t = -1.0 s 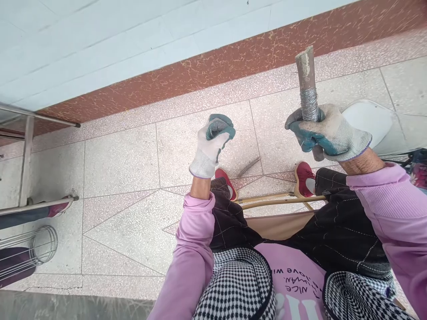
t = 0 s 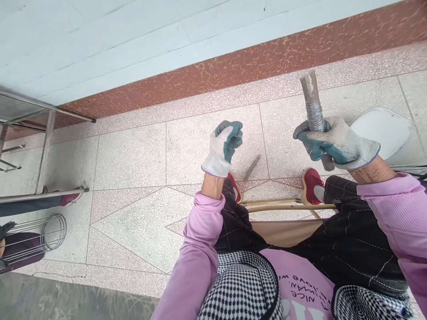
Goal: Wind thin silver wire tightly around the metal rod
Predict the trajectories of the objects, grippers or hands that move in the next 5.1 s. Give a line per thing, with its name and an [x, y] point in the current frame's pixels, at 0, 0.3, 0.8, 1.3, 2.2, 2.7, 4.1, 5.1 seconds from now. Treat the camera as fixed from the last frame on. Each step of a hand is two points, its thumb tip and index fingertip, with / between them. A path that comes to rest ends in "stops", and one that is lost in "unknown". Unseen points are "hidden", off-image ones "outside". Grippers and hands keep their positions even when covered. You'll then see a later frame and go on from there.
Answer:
metal rod wound with silver wire: [316, 119] [315, 119] [320, 117] [329, 110] [330, 109] [313, 122] [323, 117] [338, 106]
left hand: [237, 119]/[229, 131] [235, 114]/[237, 127] [235, 114]/[235, 126] [238, 118]/[242, 127] [238, 119]/[234, 134] [245, 122]/[241, 125] [236, 127]/[241, 114] [252, 140]/[256, 134]
right hand: [299, 138]/[297, 135] [300, 142]/[297, 136] [301, 140]/[298, 135] [307, 138]/[305, 129] [308, 134]/[306, 128] [298, 142]/[295, 137] [306, 138]/[302, 133] [316, 132]/[315, 124]

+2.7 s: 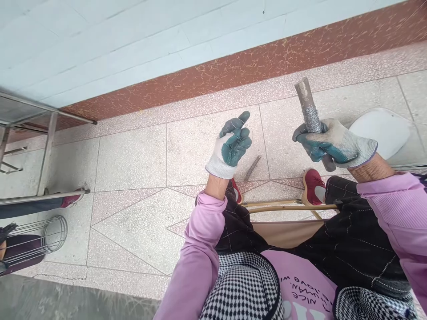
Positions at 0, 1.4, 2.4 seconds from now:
metal rod wound with silver wire: [313, 123] [323, 117] [338, 106]
left hand: [246, 123]/[242, 126] [237, 128]/[241, 116] [253, 141]/[257, 135]
right hand: [299, 142]/[296, 138] [307, 139]/[303, 134] [317, 132]/[315, 124]

